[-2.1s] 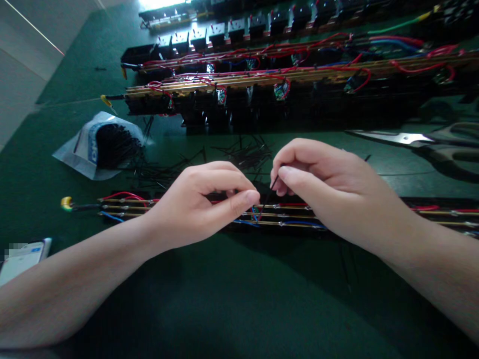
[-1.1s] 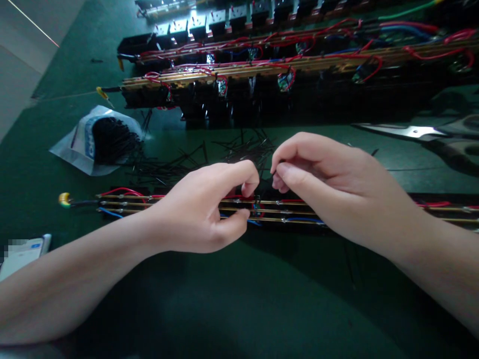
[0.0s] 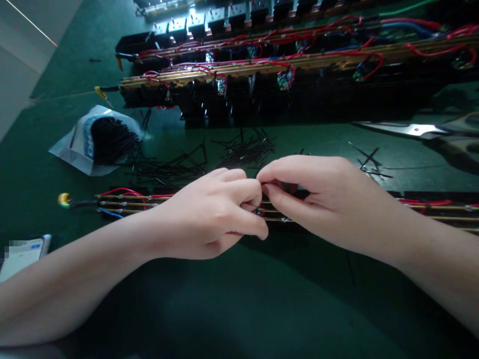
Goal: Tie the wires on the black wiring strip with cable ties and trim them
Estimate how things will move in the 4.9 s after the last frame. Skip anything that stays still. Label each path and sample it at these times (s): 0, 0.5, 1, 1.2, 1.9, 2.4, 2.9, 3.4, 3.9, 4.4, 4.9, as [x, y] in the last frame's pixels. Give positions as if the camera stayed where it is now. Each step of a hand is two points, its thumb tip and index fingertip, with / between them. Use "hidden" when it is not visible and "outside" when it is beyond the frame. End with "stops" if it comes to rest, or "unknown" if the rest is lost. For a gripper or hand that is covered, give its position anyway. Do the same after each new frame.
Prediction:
black cable tie: [261, 189] [263, 191] [261, 192] [261, 193] [262, 202] stops
left hand: [243, 215]/[261, 237] [252, 219]/[253, 232] [254, 216]/[257, 230] [255, 217]/[258, 229] [253, 210]/[253, 219] [253, 210]/[253, 215] [253, 213]/[254, 216] [253, 210]/[252, 215] [253, 203]/[252, 210] stops
right hand: [264, 189]/[265, 206] [266, 187]/[269, 206] [266, 191]/[267, 206] [264, 190]/[265, 205] [264, 204]/[266, 210] [265, 206]/[266, 214] [266, 208]/[267, 217] [265, 207]/[271, 218] [268, 206]/[269, 218] [270, 200]/[268, 210] [270, 197]/[268, 213]

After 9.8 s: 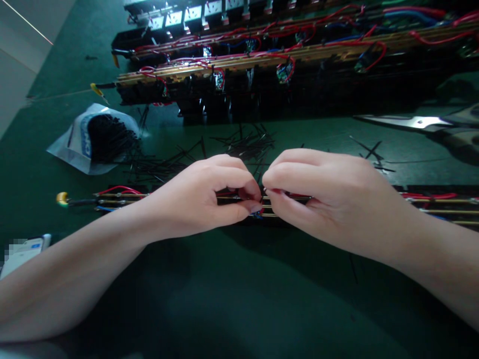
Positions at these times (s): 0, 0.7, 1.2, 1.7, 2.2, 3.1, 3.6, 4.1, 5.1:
black cable tie: [263, 195] [261, 208] [255, 220] [257, 225] [255, 222] [254, 226] [255, 226] [248, 250] [248, 250]
left hand: [251, 200]/[256, 206] [251, 202]/[253, 210] [268, 255]/[242, 251] [270, 278]/[247, 271] [266, 263]/[240, 273] [255, 257]/[237, 268] [252, 250]/[234, 262] [225, 184]/[236, 184] [199, 170]/[199, 173]
right hand: [272, 185]/[274, 203] [275, 192]/[269, 202] [258, 217]/[259, 212] [263, 215]/[260, 211] [268, 212]/[258, 210] [268, 208]/[263, 211] [267, 209]/[266, 214] [265, 211]/[264, 213] [262, 213]/[264, 215]

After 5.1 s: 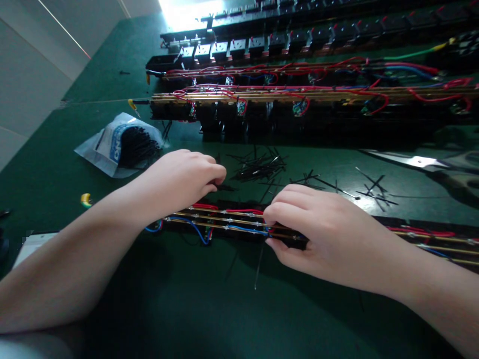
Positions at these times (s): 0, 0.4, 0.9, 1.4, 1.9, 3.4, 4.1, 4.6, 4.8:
left hand: [213, 184]/[213, 187] [216, 183]/[219, 184] [218, 155]/[224, 157] [220, 174]/[226, 172] [223, 183]/[228, 174] [218, 177]/[227, 173] [219, 177]/[229, 174] [221, 175]/[227, 176] [225, 171]/[231, 172]

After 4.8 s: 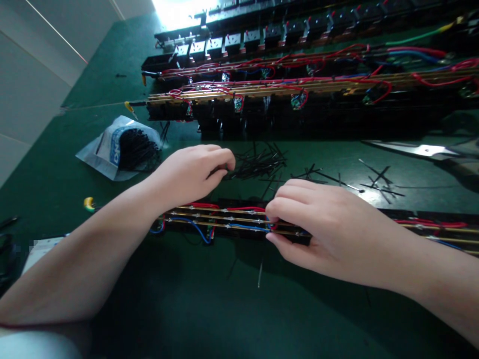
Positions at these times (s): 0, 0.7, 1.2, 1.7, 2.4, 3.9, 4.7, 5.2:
black wiring strip with brass rails: [288, 230] [292, 234] [302, 238] [244, 235] stops
black cable tie: [227, 174] [238, 164] [256, 175] [253, 186] [260, 182] [272, 200] [270, 222] [259, 246]
left hand: [224, 169]/[230, 170] [241, 160]/[235, 158] [258, 170]/[252, 168] [259, 178]/[258, 164] [260, 188]/[262, 173] [236, 173]/[246, 170] [246, 195]/[252, 204] [247, 196]/[250, 204]
right hand: [273, 226]/[278, 230] [276, 222]/[318, 236] [279, 210]/[319, 223] [251, 189]/[254, 173] [262, 187]/[260, 184] [275, 191]/[280, 191] [281, 215]/[283, 228] [270, 248]/[271, 278]

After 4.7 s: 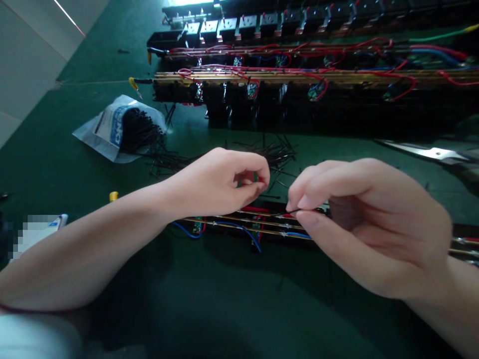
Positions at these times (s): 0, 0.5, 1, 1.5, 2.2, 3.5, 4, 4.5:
black cable tie: [290, 211] [273, 236] hidden hidden hidden [266, 197] [269, 200] [266, 198]
left hand: [257, 186]/[262, 195] [257, 187]/[259, 195] [249, 197]/[253, 217] [250, 198]/[250, 216] [254, 200]/[246, 210] [261, 191]/[264, 185] [255, 199]/[263, 201] [257, 198]/[263, 203]
right hand: [300, 206]/[308, 218] [285, 238]/[288, 268] [267, 233]/[267, 255] [271, 239]/[275, 260] [269, 229]/[270, 248] [278, 205]/[272, 214] [281, 193]/[276, 203] [275, 198]/[268, 202]

